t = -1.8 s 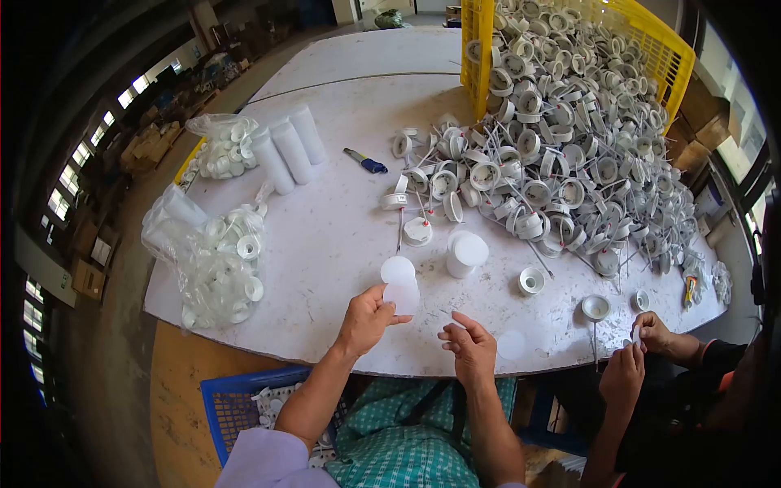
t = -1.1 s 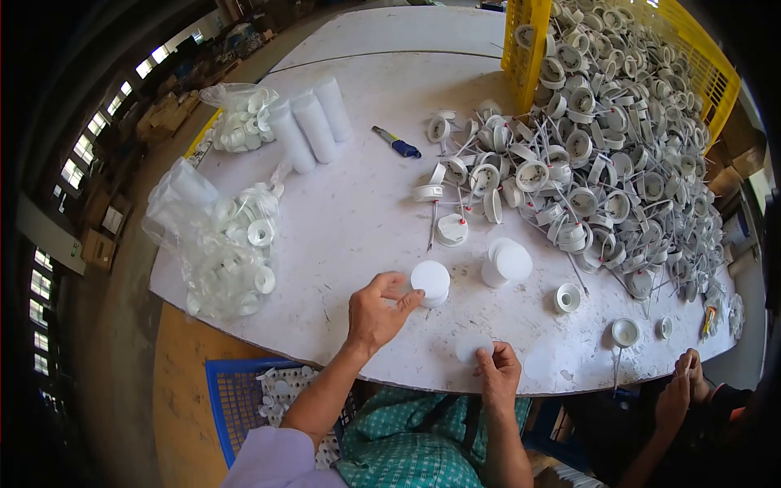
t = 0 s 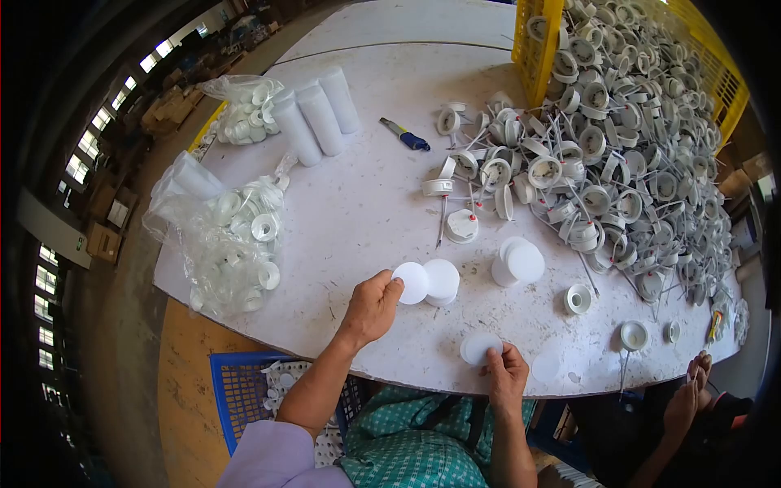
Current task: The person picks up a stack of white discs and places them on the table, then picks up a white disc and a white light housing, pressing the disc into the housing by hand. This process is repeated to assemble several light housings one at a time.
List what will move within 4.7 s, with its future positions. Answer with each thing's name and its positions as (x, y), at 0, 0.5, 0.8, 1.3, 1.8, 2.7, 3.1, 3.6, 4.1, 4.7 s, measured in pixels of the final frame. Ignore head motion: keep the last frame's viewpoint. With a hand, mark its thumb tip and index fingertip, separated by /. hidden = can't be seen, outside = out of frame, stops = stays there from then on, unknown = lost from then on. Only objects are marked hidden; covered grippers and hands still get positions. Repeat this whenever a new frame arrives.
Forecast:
small bunch of white discs: (481, 349) (480, 350) (474, 355) (474, 355) (469, 358) (477, 368) (470, 372) (462, 377) stops
thin white discs: (410, 283) (446, 339) (454, 350) (434, 339) (425, 351) (440, 364) (445, 367) (445, 371) (445, 369) (440, 376)
left hand: (398, 280)/(390, 298) (431, 337)/(428, 352) (447, 351)/(446, 360) (429, 344)/(430, 344) (426, 362)/(433, 358) (438, 367)/(443, 360) (441, 376)/(445, 368) (450, 379)/(451, 375) (448, 383)/(456, 372) (439, 375)/(447, 360)
right hand: (491, 350)/(487, 348) (494, 350)/(488, 348) (486, 354)/(480, 353) (485, 356)/(480, 347) (487, 361)/(480, 347) (492, 370)/(485, 366) (482, 376)/(479, 371) (475, 379)/(471, 375) stops

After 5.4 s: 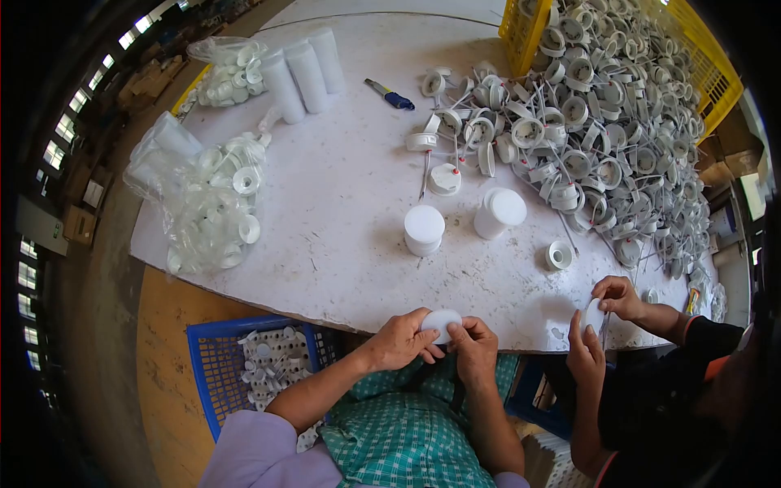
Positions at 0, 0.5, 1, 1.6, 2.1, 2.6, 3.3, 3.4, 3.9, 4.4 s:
small bunch of white discs: (441, 325) (445, 329) (448, 332) (461, 331) (462, 328) (456, 323) (453, 324) (454, 322) (451, 313) (460, 296)
left hand: (437, 328)/(442, 327) (439, 332)/(445, 328) (441, 335)/(447, 333) (441, 335)/(460, 325) (454, 332)/(454, 330) (450, 328)/(453, 327) (451, 325)/(447, 327) (450, 324)/(452, 326) (444, 315)/(441, 322) (443, 305)/(444, 304)
right hand: (452, 325)/(450, 323) (456, 327)/(455, 327) (460, 333)/(457, 334) (473, 332)/(463, 328) (473, 334)/(464, 327) (470, 330)/(461, 316) (465, 329)/(464, 311) (467, 326)/(464, 309) (443, 335)/(457, 289) (451, 313)/(465, 273)

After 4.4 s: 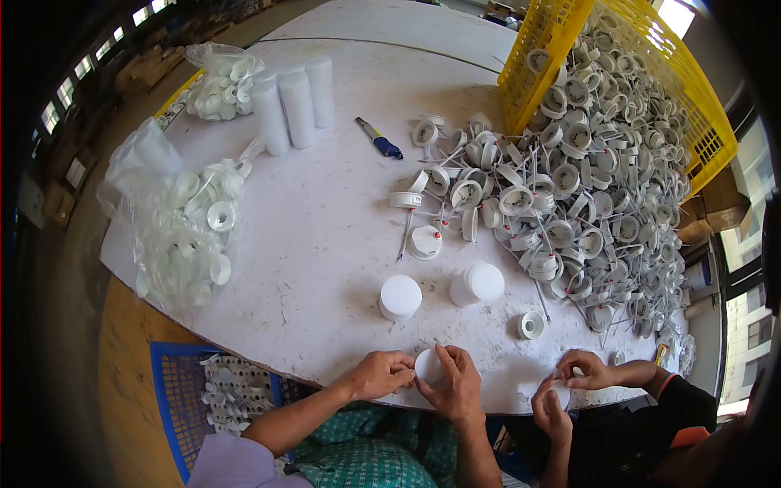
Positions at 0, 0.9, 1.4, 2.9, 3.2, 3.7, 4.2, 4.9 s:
left hand: (413, 373)/(414, 370) (403, 323)/(386, 263) (405, 323)/(390, 261) (399, 328)/(386, 268) (404, 329)/(384, 272) (403, 323)/(396, 267) (405, 298)/(400, 273) (386, 292)/(399, 280)
right hand: (421, 381)/(438, 346) (466, 331)/(497, 300) (434, 335)/(456, 303) (401, 329)/(425, 288) (406, 333)/(428, 290) (405, 330)/(427, 290) (404, 332)/(430, 285) (395, 322)/(417, 280)

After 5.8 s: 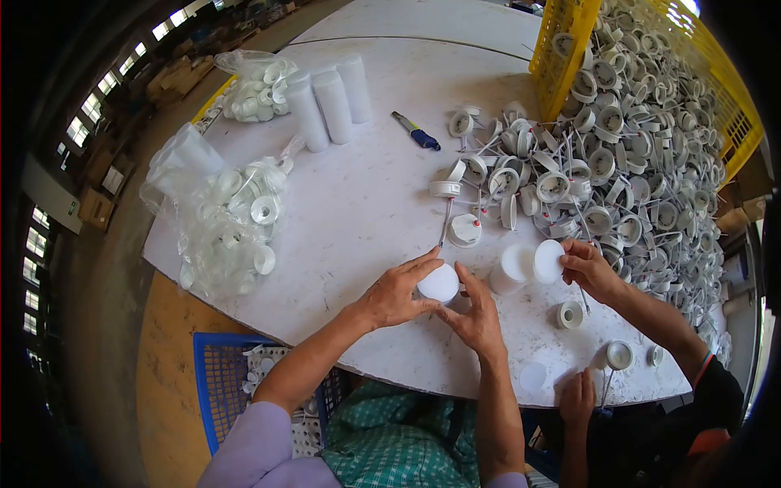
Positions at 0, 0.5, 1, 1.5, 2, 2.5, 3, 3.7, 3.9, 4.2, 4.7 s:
small bunch of white discs: (437, 282) (412, 276) (437, 280) (436, 282) (426, 277) (436, 293) (449, 313) (436, 318) (432, 318) (451, 330) (458, 336)
left hand: (436, 310)/(439, 259) (414, 299)/(412, 254) (441, 289)/(435, 265) (427, 274)/(433, 264) (417, 267)/(424, 269) (423, 275)/(420, 297) (444, 308)/(441, 311) (439, 316)/(439, 312) (432, 313)/(436, 310) (434, 322)/(445, 313) (442, 333)/(447, 323)
right hand: (435, 312)/(459, 265) (471, 298)/(478, 284) (488, 307)/(481, 304) (478, 300)/(475, 291) (465, 282)/(466, 275) (462, 285)/(463, 277) (471, 304)/(468, 299) (498, 318)/(500, 315) (495, 319)/(496, 318) (472, 331)/(474, 329) (476, 337)/(477, 333)

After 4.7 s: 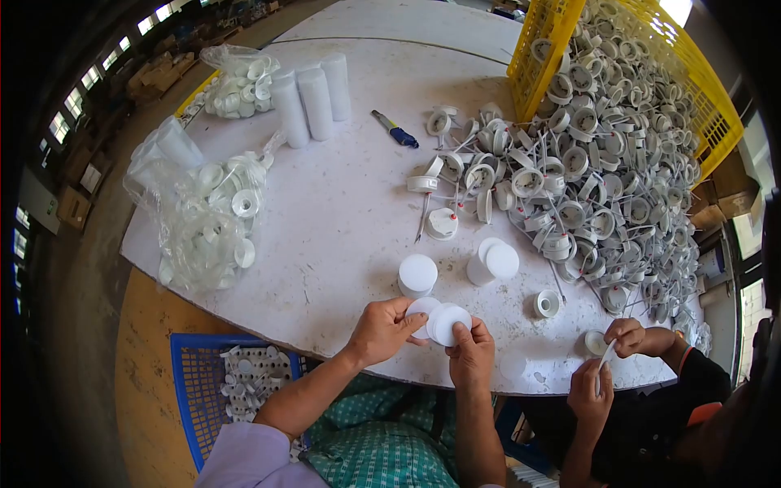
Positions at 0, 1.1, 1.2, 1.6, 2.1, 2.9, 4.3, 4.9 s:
small bunch of white discs: (444, 330) (444, 330) (444, 330) (444, 330) (444, 330) (445, 332) (485, 316) (485, 316)
small bunch of white discs: (439, 322) (430, 332) (428, 330) (422, 271) (410, 302) (391, 348) (425, 338) (424, 297)
left hand: (424, 319)/(428, 310) (415, 338)/(422, 329) (415, 335)/(422, 325) (406, 278)/(399, 262) (402, 276)/(386, 251) (406, 345)/(404, 327) (418, 341)/(418, 333) (414, 305)/(413, 299)
right hand: (457, 323)/(458, 320) (437, 330)/(438, 327) (435, 325)/(437, 319) (426, 268)/(434, 259) (446, 269)/(452, 258) (435, 345)/(457, 318) (433, 339)/(433, 331) (438, 302)/(436, 288)

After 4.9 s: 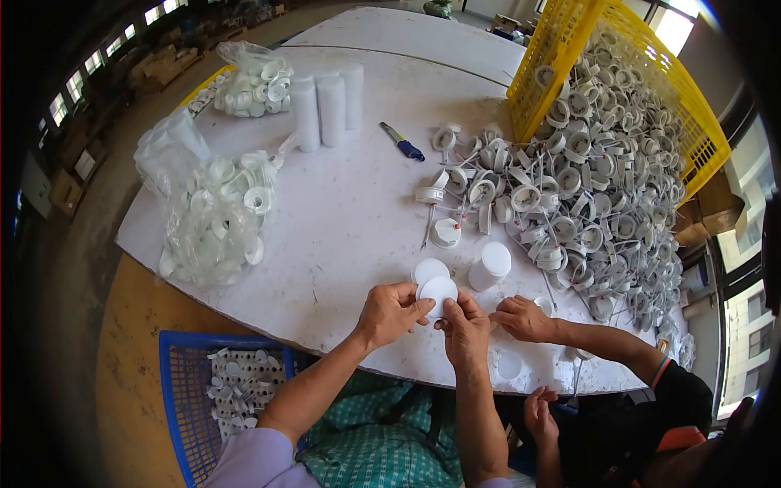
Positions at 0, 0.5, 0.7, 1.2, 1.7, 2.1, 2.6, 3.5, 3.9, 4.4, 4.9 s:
small bunch of white discs: (437, 296) (456, 343) (479, 333) (484, 319) (470, 325) (459, 329) (444, 335) (458, 338) (451, 338) stops
left hand: (429, 302)/(426, 298) (448, 345)/(448, 346) (473, 334)/(470, 335) (469, 321)/(464, 313) (472, 325)/(466, 316) (473, 326)/(467, 317) (446, 335)/(440, 334) (460, 338)/(456, 333) (450, 339)/(451, 336) stops
right hand: (449, 301)/(446, 288) (465, 349)/(464, 339) (491, 338)/(492, 328) (500, 325)/(506, 313) (496, 323)/(503, 313) (492, 326)/(505, 311) (474, 340)/(484, 326) (472, 335)/(474, 334) (503, 328)/(498, 323) (497, 322)/(501, 318) (502, 323)/(504, 320)

